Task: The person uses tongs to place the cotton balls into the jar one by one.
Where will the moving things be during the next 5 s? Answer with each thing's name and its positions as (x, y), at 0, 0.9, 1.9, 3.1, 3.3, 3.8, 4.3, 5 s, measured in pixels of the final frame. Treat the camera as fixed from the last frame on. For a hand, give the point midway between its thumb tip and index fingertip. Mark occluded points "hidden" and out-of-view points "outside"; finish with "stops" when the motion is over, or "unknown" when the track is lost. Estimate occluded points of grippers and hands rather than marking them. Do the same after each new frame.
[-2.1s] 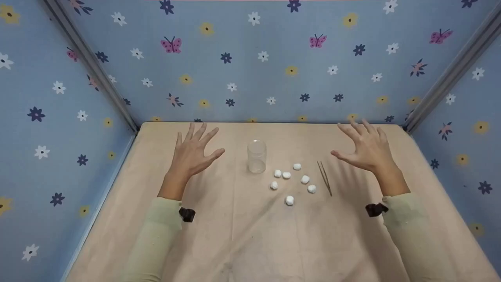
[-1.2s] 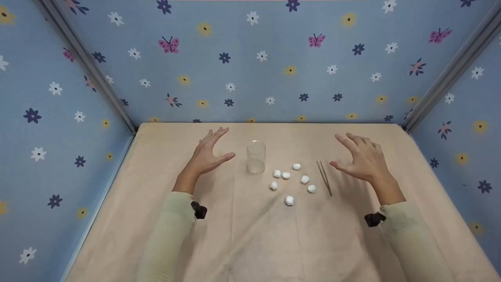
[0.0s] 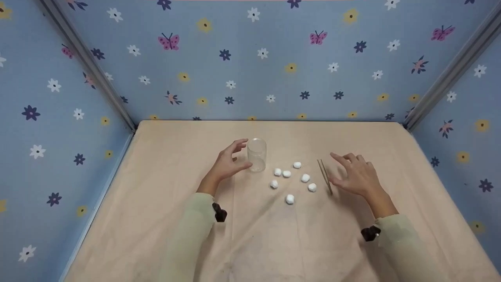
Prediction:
right hand: (325, 162) (320, 173) (322, 174) (322, 173) (323, 172) (322, 168) stops

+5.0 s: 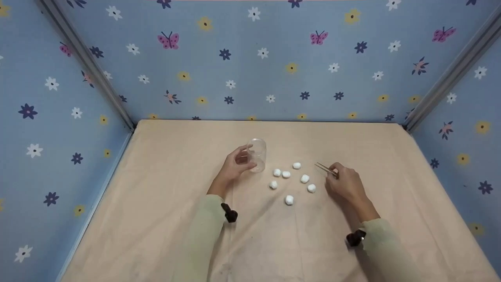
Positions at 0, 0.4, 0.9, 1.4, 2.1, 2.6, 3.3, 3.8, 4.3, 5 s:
metal tweezers: (328, 170) (325, 171) (320, 171) (316, 171) (308, 175) (300, 178) (290, 181) stops
right hand: (324, 169) (321, 169) (318, 170) (314, 170) (305, 174) (298, 177) (288, 179) (285, 180) stops

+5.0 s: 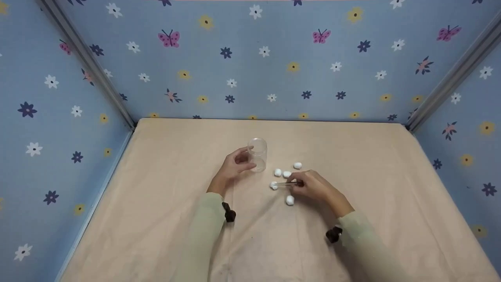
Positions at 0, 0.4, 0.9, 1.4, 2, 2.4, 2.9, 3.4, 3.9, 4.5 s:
metal tweezers: (288, 183) (289, 184) (289, 179) (293, 168) (296, 162) (295, 155) (291, 149) (284, 143) (276, 139) (274, 138)
white cotton ball: (274, 186) (274, 185) (274, 180) (278, 167) (281, 161) (279, 154) (275, 147) (268, 141) (261, 138) (259, 137)
right hand: (283, 182) (283, 182) (286, 177) (290, 166) (292, 161) (291, 154) (287, 147) (281, 141) (273, 137) (272, 137)

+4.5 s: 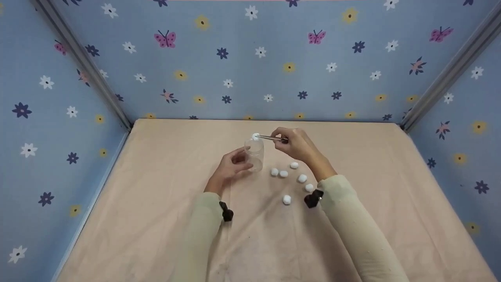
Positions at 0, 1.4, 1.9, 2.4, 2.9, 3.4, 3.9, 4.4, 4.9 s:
metal tweezers: (271, 138) (283, 140) (292, 143) (300, 144) (307, 145) (308, 152) (307, 158) (308, 164) (307, 166)
white cotton ball: (255, 137) (253, 158) stops
right hand: (268, 137) (280, 139) (288, 142) (297, 142) (302, 143) (303, 150) (303, 157) (304, 162) (302, 165)

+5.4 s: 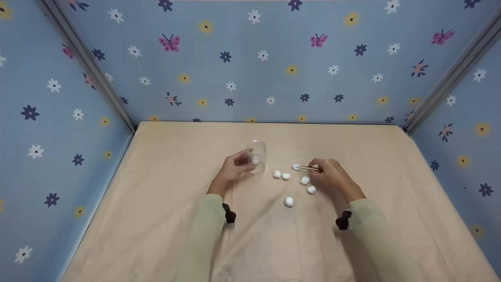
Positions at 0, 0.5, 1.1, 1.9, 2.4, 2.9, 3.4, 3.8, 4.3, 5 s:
metal tweezers: (310, 168) (310, 167) (311, 165) (313, 158) (312, 155) (311, 150) (305, 146) (300, 145) (297, 142) (286, 141)
white cotton ball: (296, 167) (296, 167) (296, 164) (299, 156) (298, 153) (296, 148) (290, 144) (285, 142) (282, 140) (270, 140)
right hand: (304, 167) (303, 167) (305, 164) (308, 157) (308, 153) (306, 148) (300, 145) (296, 143) (292, 141) (282, 140)

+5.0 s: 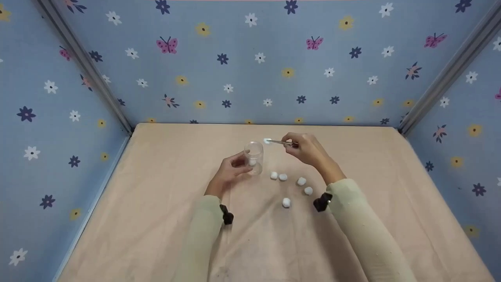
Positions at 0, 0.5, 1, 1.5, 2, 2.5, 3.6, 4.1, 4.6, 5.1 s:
metal tweezers: (283, 143) (275, 142) (270, 142) (269, 143) (268, 143) (270, 143) (286, 143) (291, 144) (290, 148) (290, 154)
white cotton ball: (267, 141) (259, 141) (254, 142) (254, 142) (254, 167) stops
right hand: (278, 141) (271, 141) (266, 141) (266, 142) (266, 142) (268, 142) (282, 141) (286, 143) (286, 147) (286, 152)

